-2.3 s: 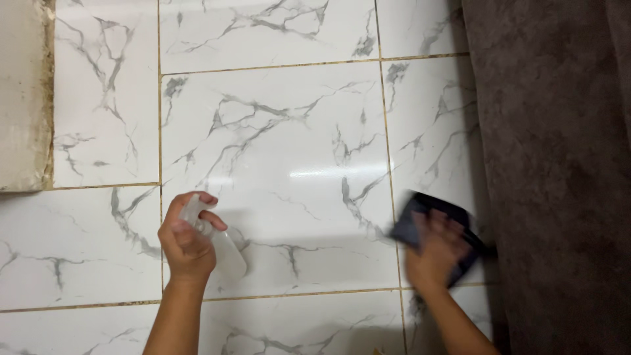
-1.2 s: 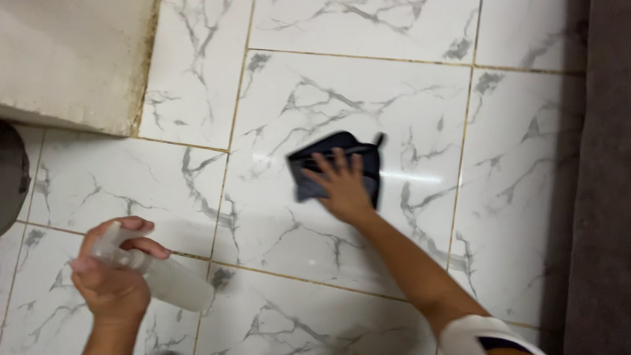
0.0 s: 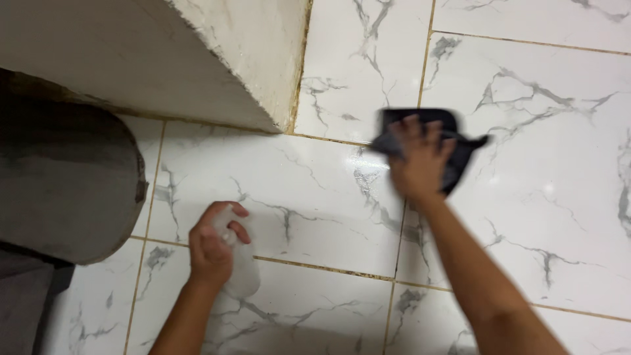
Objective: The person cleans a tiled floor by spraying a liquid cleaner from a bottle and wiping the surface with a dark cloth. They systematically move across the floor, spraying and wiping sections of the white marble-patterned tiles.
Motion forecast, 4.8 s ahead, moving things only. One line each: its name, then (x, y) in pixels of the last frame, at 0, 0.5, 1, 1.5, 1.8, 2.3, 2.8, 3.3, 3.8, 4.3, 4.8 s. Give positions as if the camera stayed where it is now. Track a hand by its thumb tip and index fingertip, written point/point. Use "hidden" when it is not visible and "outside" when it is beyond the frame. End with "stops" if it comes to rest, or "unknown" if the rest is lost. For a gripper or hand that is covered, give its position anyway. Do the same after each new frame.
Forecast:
dark cleaning cloth: (424, 148) (493, 185) (487, 181) (366, 159) (341, 196) (242, 192) (160, 188) (138, 194) (157, 196) (231, 227) (300, 255)
translucent spray bottle: (239, 256) (319, 249) (247, 282) (206, 291) (161, 280) (92, 295) (52, 313) (40, 317) (36, 318) (126, 330) (162, 312)
left hand: (204, 229)/(240, 206) (335, 221)/(333, 227) (239, 213)/(252, 227) (177, 235)/(201, 232) (114, 285)/(158, 237) (21, 323)/(84, 261) outside/(45, 288) outside/(35, 295) outside/(37, 289) (104, 286)/(130, 274) (151, 260)/(170, 263)
right hand: (390, 160)/(394, 124) (458, 181)/(477, 153) (443, 178)/(460, 149) (331, 178)/(332, 141) (310, 216)/(305, 179) (212, 214)/(207, 177) (137, 222)/(121, 190) (119, 230)/(100, 205) (142, 230)/(119, 205) (219, 266)/(192, 234) (297, 299)/(262, 272)

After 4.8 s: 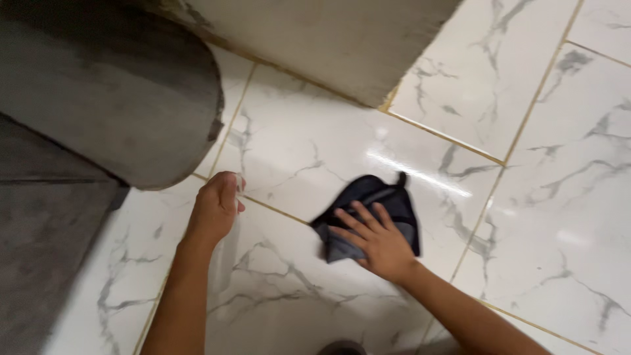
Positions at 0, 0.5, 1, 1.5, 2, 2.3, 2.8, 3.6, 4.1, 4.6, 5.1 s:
dark cleaning cloth: (368, 219) (259, 160) (416, 179) (495, 155) (422, 205) (498, 150) (534, 152) (529, 160) (485, 193) (497, 205) (465, 198)
translucent spray bottle: (227, 237) (204, 235) (266, 194) (289, 184) (351, 183) (363, 185) (387, 173) (428, 165) (431, 201) (451, 230) (395, 260)
left hand: (230, 181)/(242, 190) (200, 175)/(213, 180) (295, 132)/(288, 144) (322, 128)/(320, 140) (392, 128)/(384, 135) (407, 128)/(398, 139) (437, 123)/(424, 132) (470, 141)/(453, 149) (461, 152)/(454, 165) (481, 203)/(463, 203) (413, 224)/(406, 216)
right hand: (352, 261)/(326, 225) (236, 208)/(215, 174) (379, 196)/(380, 160) (464, 165)/(472, 128) (415, 236)/(389, 204) (460, 167)/(469, 131) (495, 170)/(502, 134) (491, 174)/(500, 141) (463, 221)/(455, 186) (470, 235)/(468, 198) (438, 230)/(431, 196)

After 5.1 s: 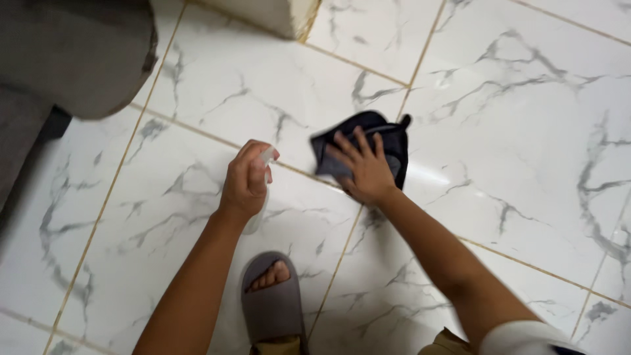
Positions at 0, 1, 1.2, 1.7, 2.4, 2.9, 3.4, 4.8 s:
dark cleaning cloth: (361, 151) (335, 121) (326, 177) (410, 181) (471, 193) (582, 222) (472, 206) outside
translucent spray bottle: (257, 193) (228, 187) (225, 187) (250, 184) (424, 171) (450, 177) (450, 182) (457, 182)
left hand: (262, 157)/(276, 158) (210, 172)/(233, 153) (206, 178)/(230, 155) (237, 190)/(254, 164) (426, 172)/(431, 153) (451, 174)/(446, 150) (450, 186)/(442, 152) (453, 191)/(444, 153)
right hand: (341, 182)/(330, 151) (310, 140)/(301, 105) (317, 202)/(297, 175) (388, 203)/(383, 165) (450, 213)/(447, 175) (551, 217)/(585, 187) (454, 218)/(454, 181) (625, 249)/outside

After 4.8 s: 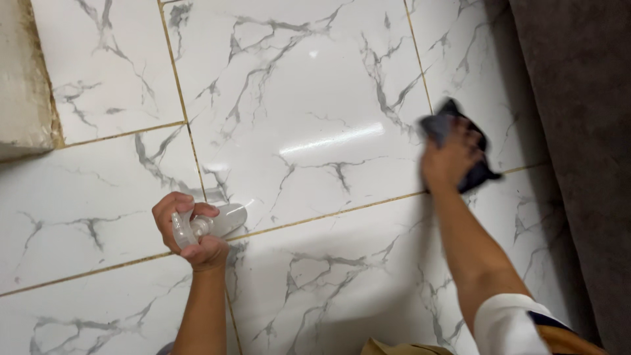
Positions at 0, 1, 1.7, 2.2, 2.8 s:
dark cleaning cloth: (456, 146) (391, 139) (378, 154) stops
translucent spray bottle: (212, 224) (240, 179) (267, 176) stops
left hand: (182, 254)/(189, 205) (221, 188)/(237, 149) (259, 179)/(242, 133) (242, 151)/(239, 100) (260, 295)/(276, 258)
right hand: (430, 137)/(457, 118) (366, 159)/(364, 126) (345, 142)/(362, 107) (307, 164)/(334, 137) (316, 318)/(345, 305)

